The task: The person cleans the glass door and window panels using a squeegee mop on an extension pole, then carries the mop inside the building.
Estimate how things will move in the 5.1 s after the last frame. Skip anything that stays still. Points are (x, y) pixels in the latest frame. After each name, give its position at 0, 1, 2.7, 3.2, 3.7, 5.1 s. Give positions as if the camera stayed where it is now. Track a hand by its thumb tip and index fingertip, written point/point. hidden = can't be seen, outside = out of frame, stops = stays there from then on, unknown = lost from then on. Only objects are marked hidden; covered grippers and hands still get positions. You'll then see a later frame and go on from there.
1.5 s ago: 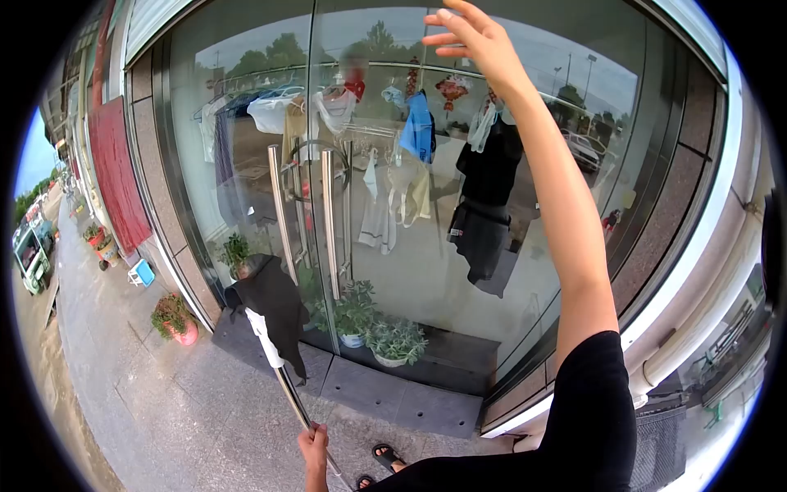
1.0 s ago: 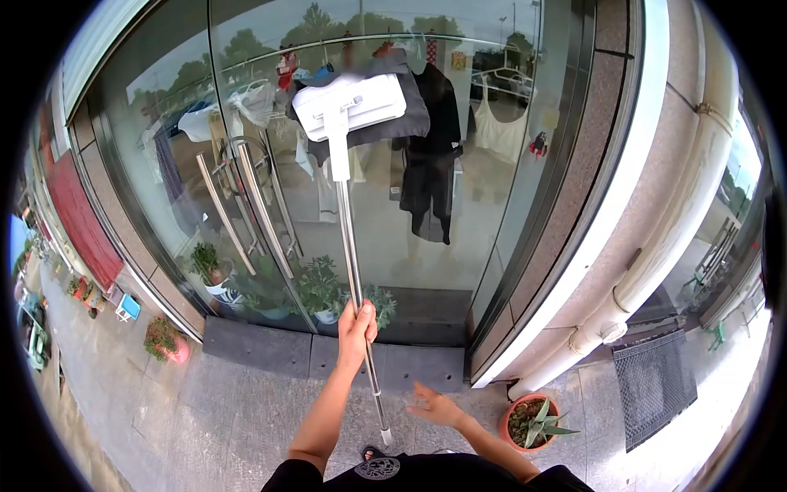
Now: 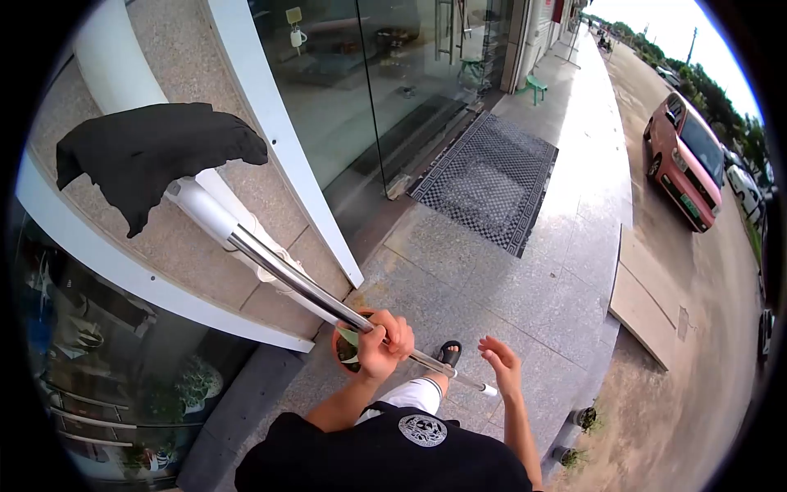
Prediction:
flat mop with steel pole and dark cloth: (334, 307) (499, 107) (419, 42) outside (445, 39) outside
left hand: (378, 327)/(391, 341) (528, 99)/(535, 110) (451, 24)/(450, 25) outside (466, 31)/(464, 32) outside
right hand: (486, 353)/(486, 339) (579, 226)/(579, 219) (492, 116)/(491, 120) (472, 54)/(475, 56) (498, 95)/(501, 97) (496, 49)/(495, 51)

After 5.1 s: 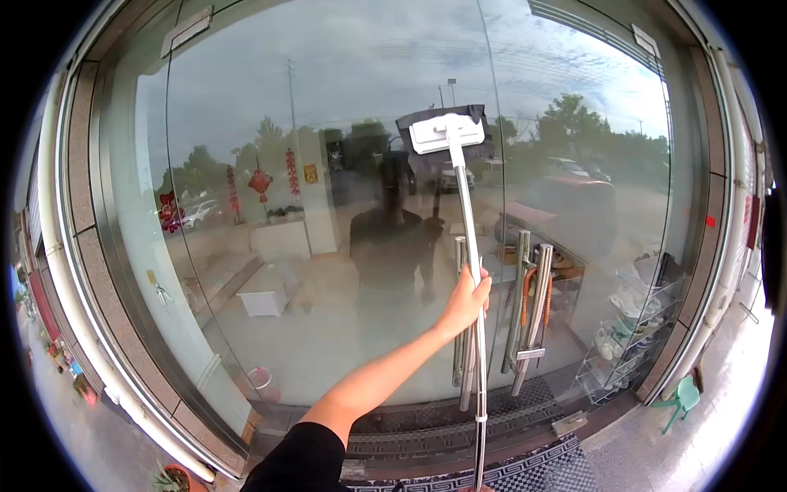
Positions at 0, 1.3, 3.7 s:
flat mop with steel pole and dark cloth: (473, 252) (294, 185) (364, 415)
left hand: (495, 237)/(488, 235) (318, 208)/(308, 191) (360, 451)/(357, 438)
right hand: (459, 474)/(463, 474) (361, 402)/(371, 401) outside

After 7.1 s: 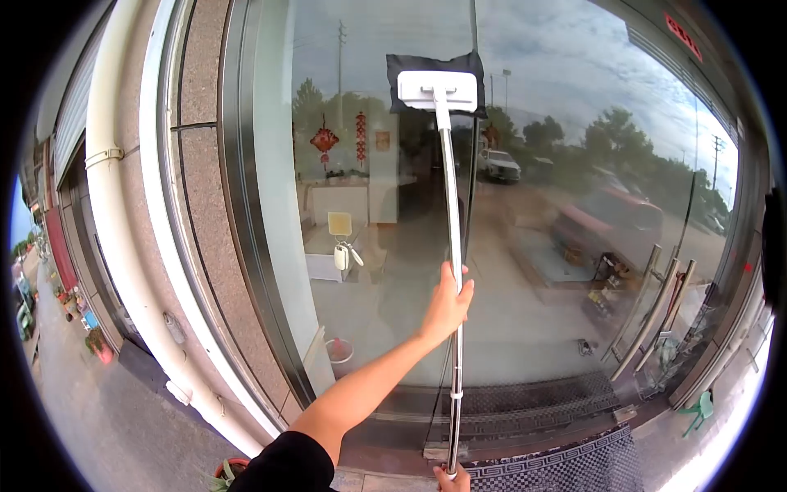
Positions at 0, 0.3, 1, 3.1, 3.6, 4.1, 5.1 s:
flat mop with steel pole and dark cloth: (456, 246) hidden hidden (311, 124) (314, 74) (350, 195) (402, 348)

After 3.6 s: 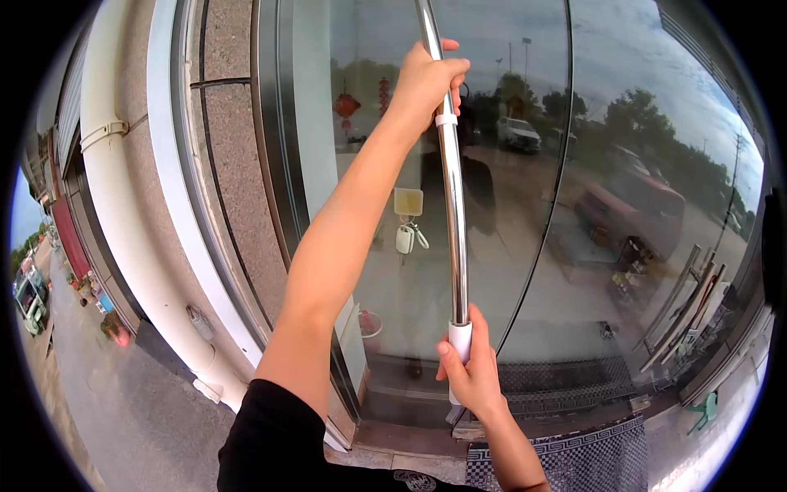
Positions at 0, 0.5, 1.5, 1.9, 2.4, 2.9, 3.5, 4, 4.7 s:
flat mop with steel pole and dark cloth: (425, 15) (459, 177) (470, 340) (430, 412) (376, 278) (389, 440) (385, 449) (385, 458) (396, 475)

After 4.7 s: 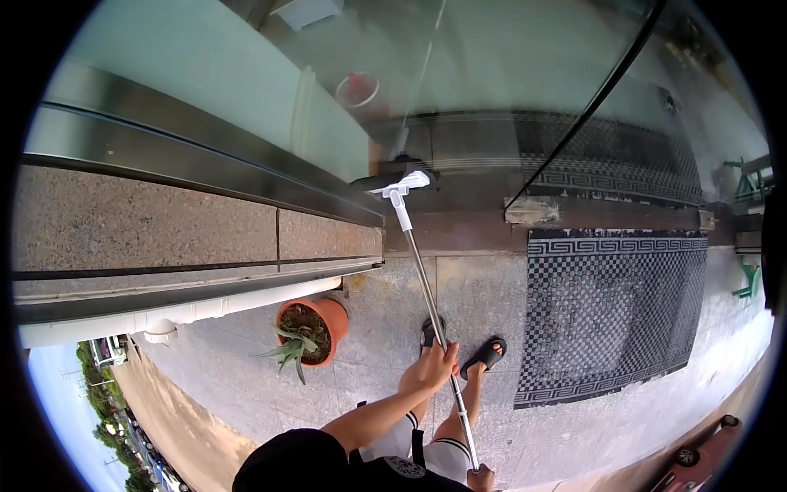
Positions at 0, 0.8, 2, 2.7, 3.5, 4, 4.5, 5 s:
flat mop with steel pole and dark cloth: (434, 320) (395, 311) (492, 331) (468, 331) (458, 292) (358, 335) (414, 305) (388, 316)
left hand: (457, 346)/(451, 346) (458, 400)/(447, 398) (524, 370)/(514, 372) (507, 378)/(499, 382) (467, 297)/(460, 303) (388, 364)/(386, 373) (426, 317)/(423, 324) (404, 337)/(397, 344)
right hand: (468, 471)/(476, 467) (469, 443)/(473, 447) (473, 479)/(475, 481) (468, 477)/(473, 476) (450, 422)/(453, 425) (417, 460)/(420, 463) (409, 440)/(410, 443) (403, 451)/(407, 454)

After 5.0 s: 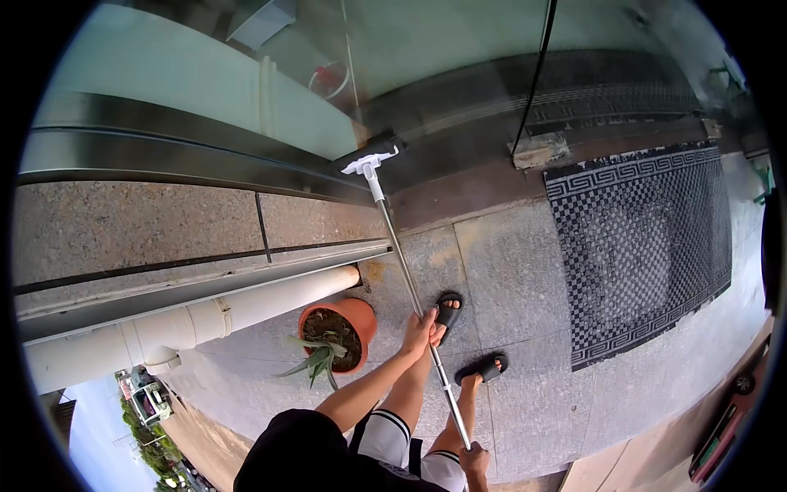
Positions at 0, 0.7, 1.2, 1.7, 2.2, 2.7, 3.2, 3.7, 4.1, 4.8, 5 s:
flat mop with steel pole and dark cloth: (412, 293) (408, 280) (411, 271) (189, 236) hidden hidden hidden hidden hidden hidden hidden
left hand: (435, 310)/(429, 321) (424, 287)/(418, 297) (427, 280)/(422, 290) (147, 425)/(180, 423) unknown
right hand: (463, 447)/(468, 449) (447, 431)/(451, 435) (457, 422)/(463, 426) (456, 435)/(461, 418) unknown

